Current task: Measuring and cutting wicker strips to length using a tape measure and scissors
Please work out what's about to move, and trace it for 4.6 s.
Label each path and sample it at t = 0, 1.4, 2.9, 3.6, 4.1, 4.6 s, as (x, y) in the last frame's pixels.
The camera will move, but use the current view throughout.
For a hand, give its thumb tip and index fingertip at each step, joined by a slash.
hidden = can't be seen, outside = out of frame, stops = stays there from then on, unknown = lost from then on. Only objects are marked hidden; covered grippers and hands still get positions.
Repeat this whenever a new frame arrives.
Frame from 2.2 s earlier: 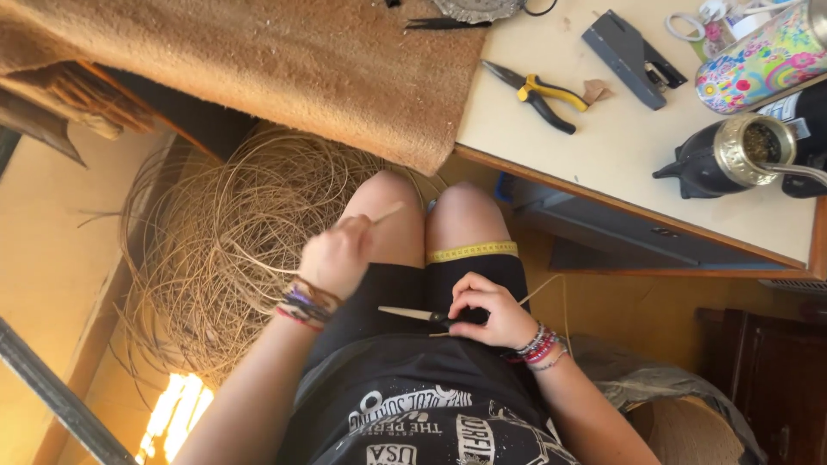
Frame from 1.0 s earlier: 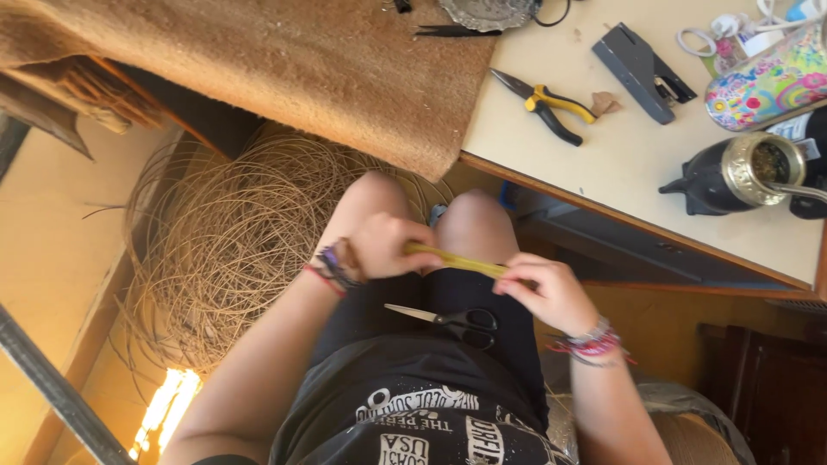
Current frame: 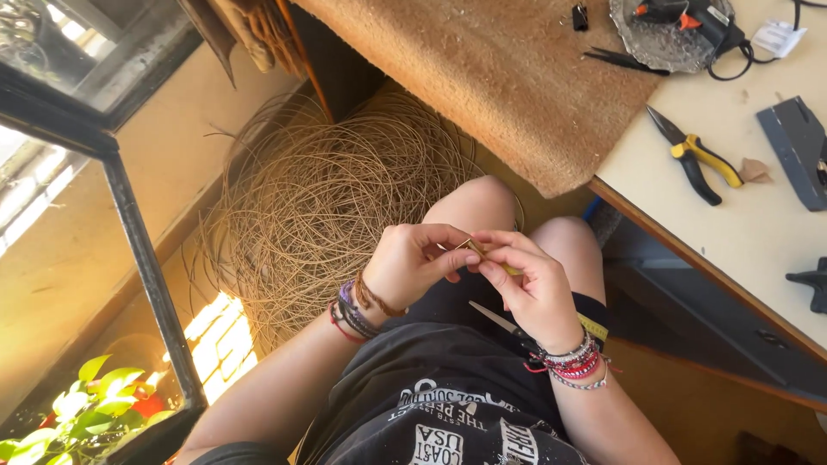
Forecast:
yellow tape measure: (494, 260) (451, 255) (563, 319) (547, 327) (542, 326) (538, 322)
thin wicker strips: (469, 244) (424, 270) (552, 313) (538, 321) (535, 320) (531, 318)
left hand: (476, 259)/(475, 246) (527, 315)/(510, 304) (476, 267)/(469, 266) (423, 253)/(416, 250) (416, 250)/(408, 248) (426, 259)/(415, 257)
right hand: (481, 263)/(473, 265) (522, 319)/(518, 315) (641, 376)/(635, 377) (659, 403)/(650, 401) (666, 410)/(655, 408) (653, 402)/(640, 397)

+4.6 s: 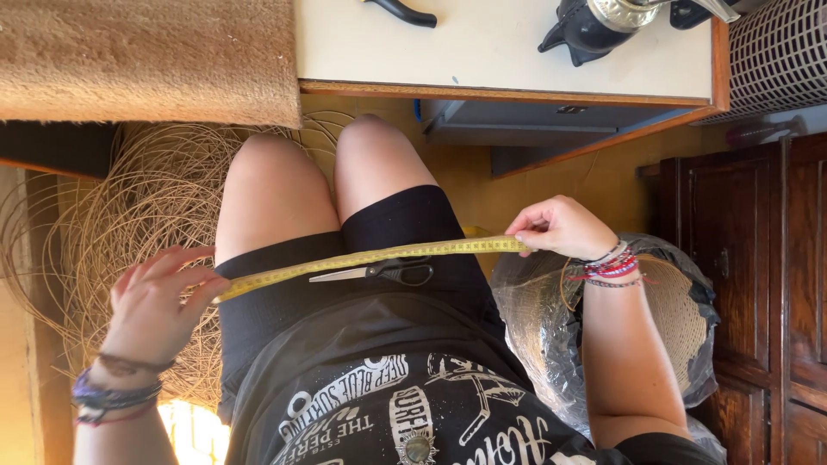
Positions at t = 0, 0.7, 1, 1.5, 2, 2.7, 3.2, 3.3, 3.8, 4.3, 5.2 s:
yellow tape measure: (370, 256) (278, 248) (271, 252) (345, 239) stops
thin wicker strips: (370, 252) (275, 241) (271, 273) (329, 221) (346, 225) (294, 212) (359, 252) (335, 240) (276, 290) (309, 209) (294, 227)
left hand: (225, 281)/(224, 281) (416, 237)/(403, 226) (379, 228)/(390, 248) (357, 236)/(339, 207) (352, 233)/(370, 208) (45, 197)/(43, 155) (304, 271)/(328, 261) (235, 259)/(259, 247) (419, 273)/(388, 207) (178, 247)/(169, 257) (249, 250)/(254, 247)
right hand: (515, 239)/(505, 241) (424, 239)/(408, 214) (402, 221)/(397, 223) (368, 224)/(357, 231) (368, 227)/(352, 238) (481, 221)/(476, 240) (462, 238)/(449, 242) (496, 225)/(484, 230) (396, 258)/(406, 267) (468, 209)/(461, 216) (342, 214)/(334, 218)

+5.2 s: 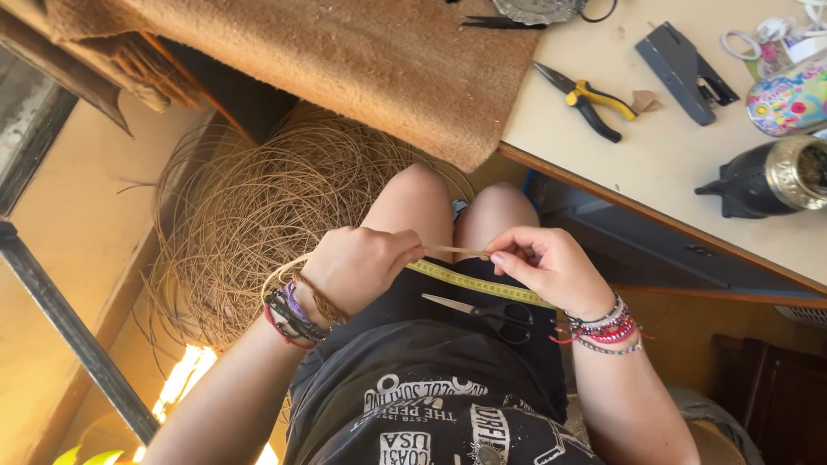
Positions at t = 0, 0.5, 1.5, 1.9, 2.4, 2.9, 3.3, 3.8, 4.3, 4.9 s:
yellow tape measure: (468, 282) (468, 282) (412, 276) (514, 302) (517, 299) (503, 283) (504, 272) (494, 270) (499, 255) (517, 277)
thin wicker strips: (452, 251) (411, 207) (462, 209) (472, 226) (473, 222) (456, 218) (451, 213) (439, 246) (452, 218) (505, 268)
left hand: (415, 254)/(412, 252) (375, 221)/(369, 215) (510, 314)/(514, 306) (472, 278)/(483, 279) (474, 276)/(473, 270) (495, 286)/(492, 263) (503, 284)/(491, 270) (505, 266)/(503, 268) (446, 213)/(445, 223) (503, 270)/(502, 236)
right hand: (494, 257)/(485, 258) (458, 226)/(457, 225) (595, 295)/(590, 294) (594, 304)/(591, 308) (587, 297)/(583, 301) (542, 281)/(538, 283) (525, 268)/(521, 265) (505, 266)/(502, 257) (571, 288)/(562, 288) (542, 289)/(537, 289)

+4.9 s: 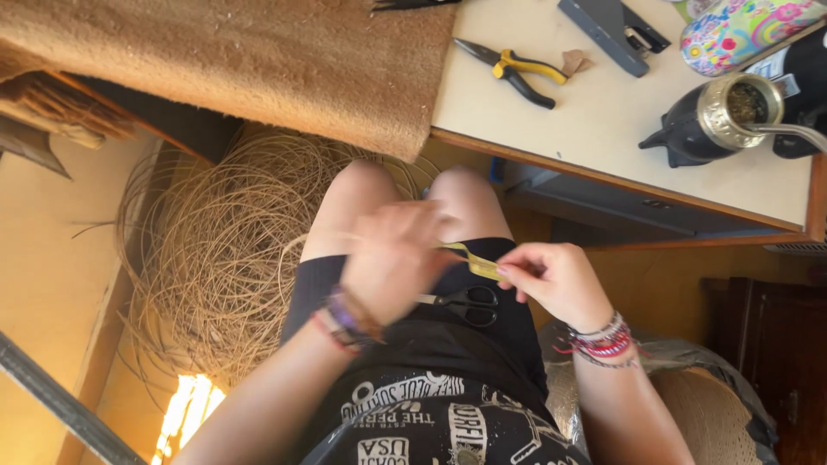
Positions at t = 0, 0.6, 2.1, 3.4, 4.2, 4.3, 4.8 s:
black-handled scissors: (445, 301) (445, 301) (445, 301) (457, 272) (446, 264) (450, 266) (423, 298)
yellow tape measure: (476, 262) (484, 253) hidden (452, 243) stops
thin wicker strips: (460, 256) (479, 251) (365, 269) (425, 238) (419, 264) (406, 244) (399, 238)
left hand: (458, 259)/(451, 224) (411, 240)/(402, 234) (460, 267)/(447, 265) (413, 247)/(418, 250) (416, 281)/(419, 306) (401, 259)/(408, 287) (395, 251)/(400, 280)
right hand: (500, 271)/(495, 272) (550, 272)/(543, 270) (465, 268)/(460, 262) (456, 324)/(445, 280) (447, 316)/(445, 304) (444, 320)/(442, 296) (448, 275)/(448, 262)

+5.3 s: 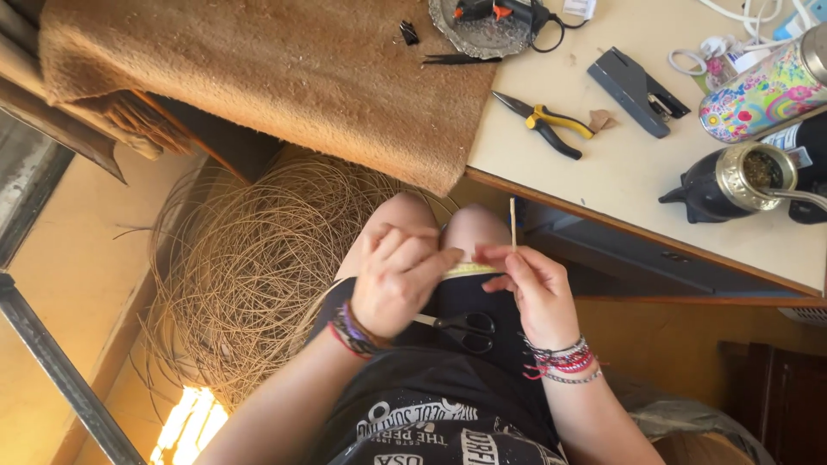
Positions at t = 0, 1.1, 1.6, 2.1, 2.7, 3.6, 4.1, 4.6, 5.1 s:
thin wicker strips: (513, 232) (444, 264) (403, 294) (478, 271) (486, 261) (497, 271) (486, 276) (470, 296) (481, 261)
left hand: (452, 267)/(459, 255) (360, 208)/(374, 201) (518, 329)/(522, 261) (370, 254)/(343, 259) (357, 254)/(382, 237) (387, 276)/(362, 238) (401, 277)/(419, 272) (448, 315)/(433, 258) (349, 242)/(343, 248)
right hand: (507, 255)/(487, 252) (547, 319)/(536, 332) (516, 308)/(509, 310) (622, 312)/(613, 324) (621, 303)/(607, 308) (620, 303)/(609, 306) (586, 303)/(577, 303) (550, 317)/(549, 319) (626, 306)/(617, 310)

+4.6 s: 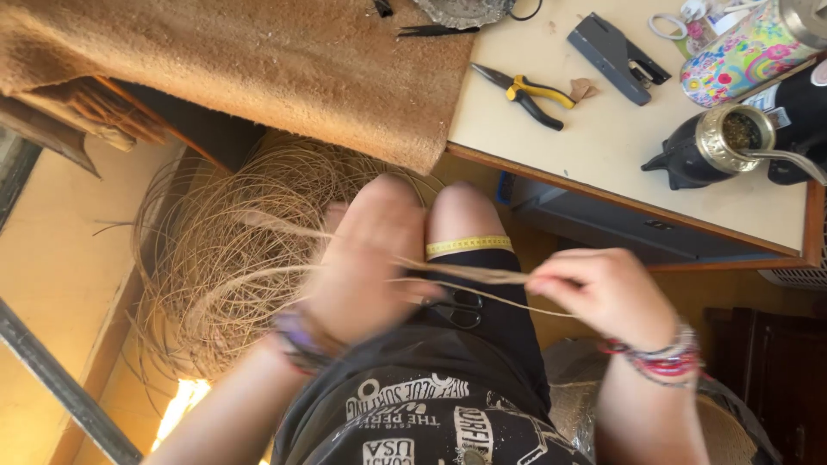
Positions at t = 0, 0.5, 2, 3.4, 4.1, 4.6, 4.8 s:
black-handled scissors: (437, 305) (437, 305) (437, 305) (434, 303) (473, 276) (481, 269) (464, 277)
thin wicker strips: (452, 270) (463, 235) (451, 244) (422, 220) (452, 263) (458, 274) (423, 226)
left hand: (431, 291)/(413, 234) (328, 223)/(322, 230) (337, 238)/(330, 242) (400, 235)/(401, 238) (442, 269)/(434, 273) (451, 286)/(455, 300) (418, 244)/(426, 252)
right hand: (533, 286)/(532, 288) (609, 272)/(600, 276) (573, 270)/(561, 274) (463, 319)/(449, 290) (474, 330)/(454, 288) (475, 320)/(465, 301) (465, 333)/(461, 284)

